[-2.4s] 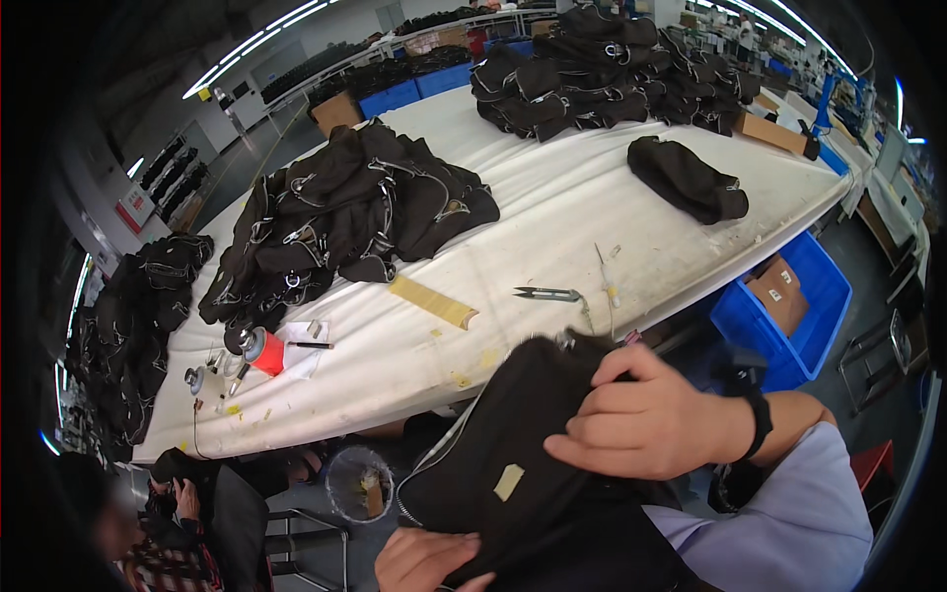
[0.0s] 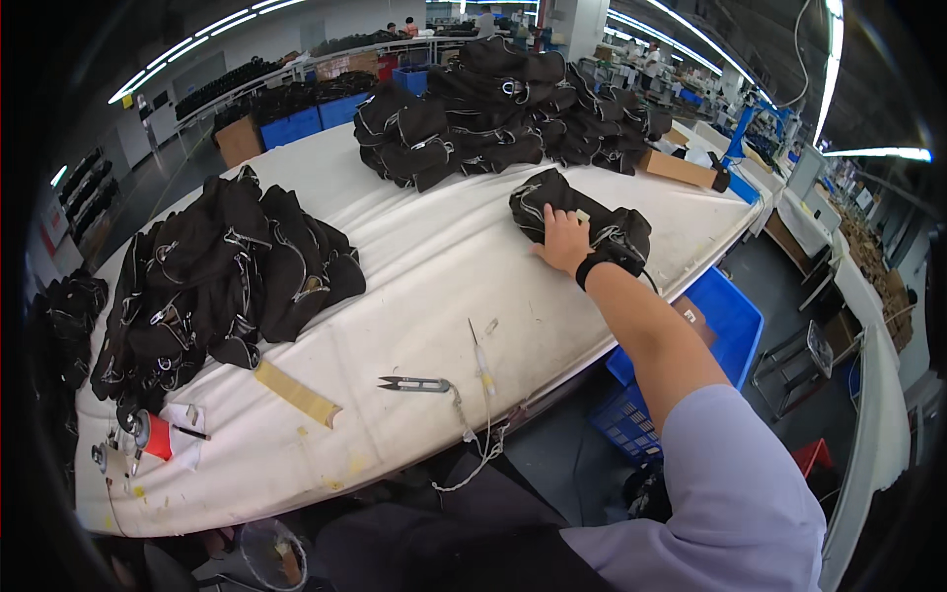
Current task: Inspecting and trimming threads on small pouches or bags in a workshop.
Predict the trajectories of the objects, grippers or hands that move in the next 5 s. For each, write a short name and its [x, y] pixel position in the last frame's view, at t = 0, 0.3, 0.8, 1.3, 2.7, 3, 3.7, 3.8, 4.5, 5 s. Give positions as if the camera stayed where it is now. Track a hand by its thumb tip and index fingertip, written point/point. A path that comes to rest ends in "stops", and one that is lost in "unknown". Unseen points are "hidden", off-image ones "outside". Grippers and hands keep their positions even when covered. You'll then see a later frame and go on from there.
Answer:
dark zippered pouch with plaid lining: hidden hidden [215, 234] [215, 234] [248, 136] [280, 173] [366, 574] [365, 575] [357, 574] [351, 580]
right hand: [540, 247]/[550, 214] [502, 326]/[495, 293] [385, 353]/[379, 336] [225, 279]/[227, 258] [288, 90]/[282, 97] [383, 66]/[358, 76] [331, 561]/[315, 547] [335, 564]/[318, 550] [334, 580]/[317, 563] outside/[312, 583]

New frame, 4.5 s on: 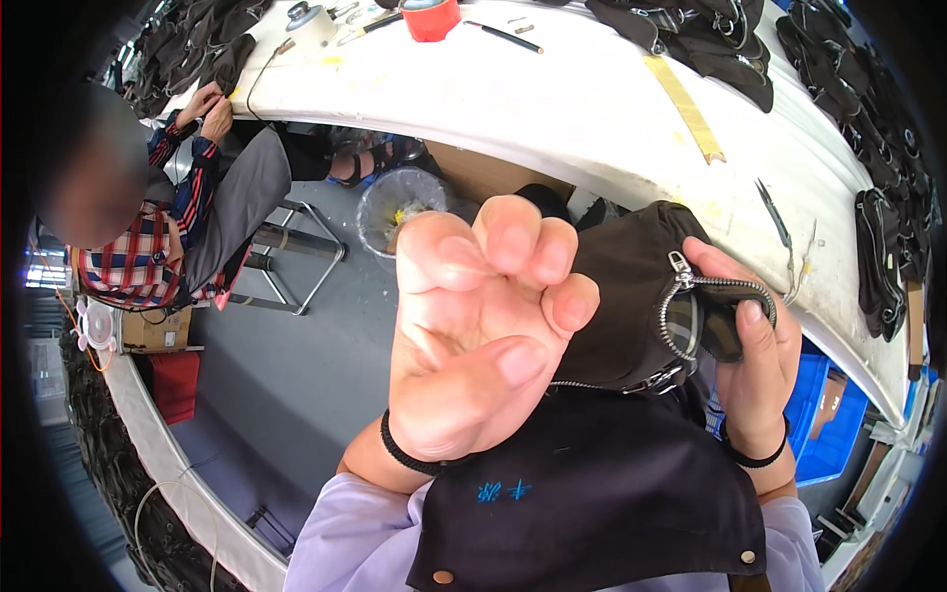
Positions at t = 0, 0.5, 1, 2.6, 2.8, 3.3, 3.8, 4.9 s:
dark zippered pouch with plaid lining: [636, 303] [633, 304] [628, 299] [606, 364] [602, 374] [586, 361] [592, 354] [581, 322]
left hand: [537, 374]/[433, 310] [574, 384]/[472, 371] [628, 432]/[624, 310] [570, 372]/[600, 345] [557, 378]/[574, 337] [568, 369]/[566, 352] [551, 345]/[557, 335] [498, 129]/[485, 129]
right hand: [748, 300]/[702, 261] [712, 324]/[677, 276] [706, 318]/[683, 281] [622, 359]/[631, 346] [618, 335]/[607, 362] [598, 343]/[592, 366] [591, 327]/[582, 351] [614, 283]/[593, 303]

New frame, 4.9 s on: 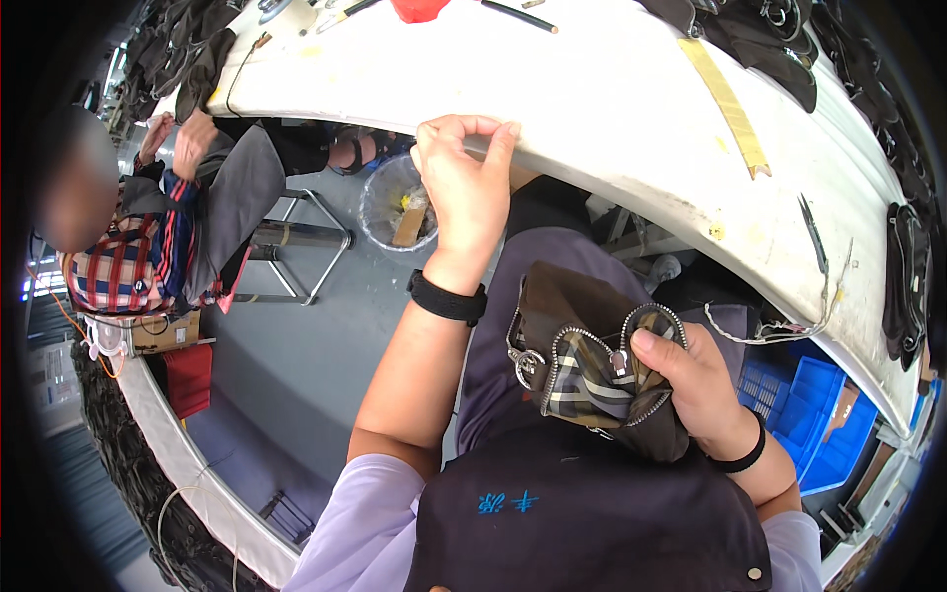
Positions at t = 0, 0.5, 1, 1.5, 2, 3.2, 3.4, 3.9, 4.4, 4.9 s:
dark zippered pouch with plaid lining: [599, 360] [621, 371] [676, 381] [651, 295] [661, 319] [612, 429] [615, 409] [580, 366] [579, 365] [605, 349]
left hand: [506, 128]/[490, 129] [526, 336]/[519, 309] [612, 411]/[584, 403] [653, 398]/[665, 388] [634, 334]/[669, 308] [608, 388]/[624, 383] [614, 371]/[609, 364] [497, 198]/[498, 200] [445, 147]/[457, 150] [543, 352]/[557, 317]
right hand: [640, 335]/[614, 355] [680, 335]/[653, 345] [794, 331]/[782, 308] [633, 412]/[717, 318] [671, 362]/[728, 315] [636, 395]/[652, 380] [634, 377]/[650, 361] [643, 346]/[656, 333] [645, 346]/[657, 333] [644, 392]/[675, 326]

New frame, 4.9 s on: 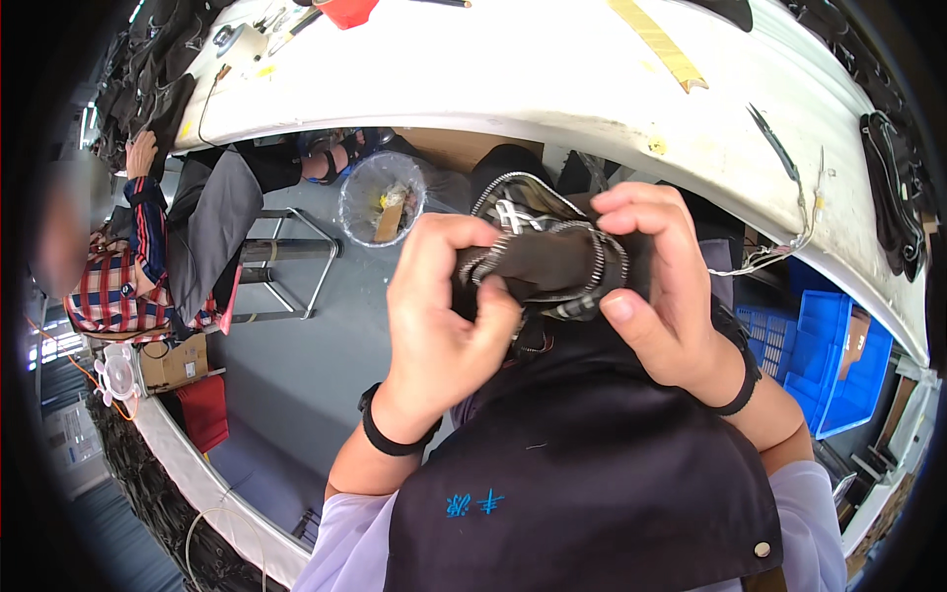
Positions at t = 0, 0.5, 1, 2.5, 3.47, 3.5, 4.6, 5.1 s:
dark zippered pouch with plaid lining: [545, 263] [524, 282] [573, 306] [574, 329] [565, 323] [565, 324] [565, 325] [565, 348]
left hand: [489, 282]/[488, 239] [439, 321]/[429, 280] [575, 336]/[533, 291] [523, 302]/[530, 293] [547, 311]/[525, 283] [549, 313]/[525, 282] [526, 312]/[542, 304] [515, 306]/[525, 306]
right hand: [596, 302]/[613, 226] [599, 263]/[605, 244] [644, 291]/[607, 294] [571, 301]/[573, 310] [589, 263]/[570, 283] [589, 265]/[570, 285] [587, 278]/[558, 303] [581, 288]/[554, 313]

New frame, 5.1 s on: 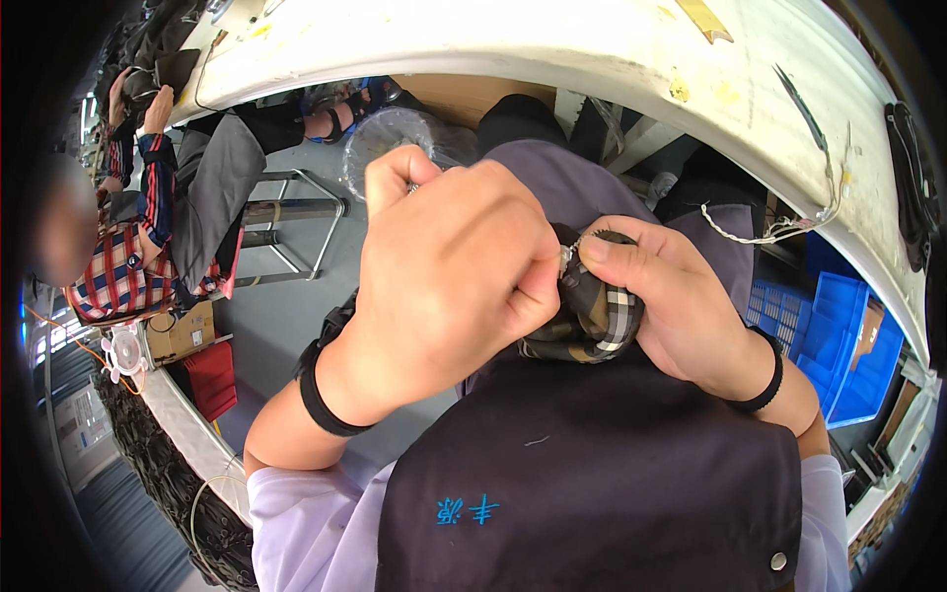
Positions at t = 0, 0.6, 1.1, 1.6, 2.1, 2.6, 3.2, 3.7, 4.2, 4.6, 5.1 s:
dark zippered pouch with plaid lining: [574, 303] [511, 239] [523, 225] [580, 223] [591, 199] [584, 285] [576, 328] [572, 317] [563, 294] [564, 293] [565, 285]
left hand: [518, 255]/[528, 252] [426, 47]/[423, 40] [376, 169]/[389, 168] [509, 273]/[486, 240] [403, 240]/[407, 222] [473, 314]/[484, 288] [501, 220]/[533, 227] [570, 264]/[574, 256] [544, 311]/[535, 281] [541, 309]/[524, 296] [508, 269]/[488, 255]
right hand: [594, 235]/[562, 264] [612, 211]/[584, 230] [631, 191]/[611, 208] [698, 235]/[685, 237] [724, 238]/[734, 262] [748, 303]/[774, 254] [587, 365]/[593, 356] [584, 360]/[604, 333] [573, 336]/[582, 312] [572, 336]/[581, 314] [576, 311]/[580, 294]

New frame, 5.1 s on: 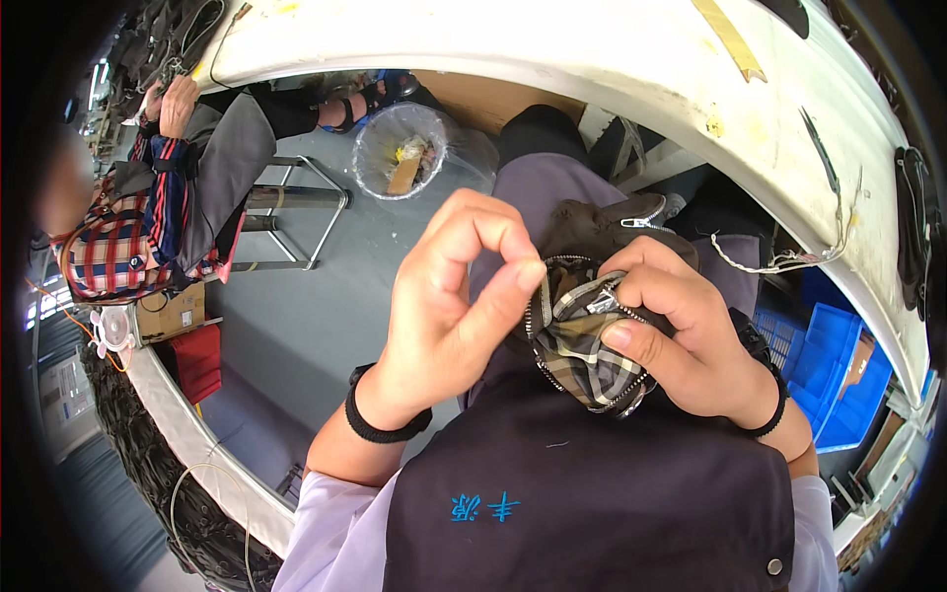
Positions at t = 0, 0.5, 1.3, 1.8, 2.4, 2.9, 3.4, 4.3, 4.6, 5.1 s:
dark zippered pouch with plaid lining: [599, 308] [601, 300] [583, 278] [592, 282] [558, 276] [623, 224] [673, 266] [654, 434] [637, 422] [629, 415]
left hand: [548, 287]/[532, 272] [570, 300]/[569, 285] [487, 43]/[469, 41] [511, 216]/[516, 184] [506, 265]/[489, 269] [650, 339]/[679, 322] [705, 357]/[743, 309] [592, 480]/[641, 455] [593, 443]/[636, 430] [583, 440]/[623, 425]
right hand: [608, 334]/[612, 317] [600, 322]/[607, 308] [597, 304]/[599, 295] [613, 305]/[612, 295] [601, 336]/[623, 298] [680, 257]/[699, 234] [540, 396]/[559, 409] [587, 365]/[575, 317] [692, 340]/[614, 324] [547, 321]/[583, 342]

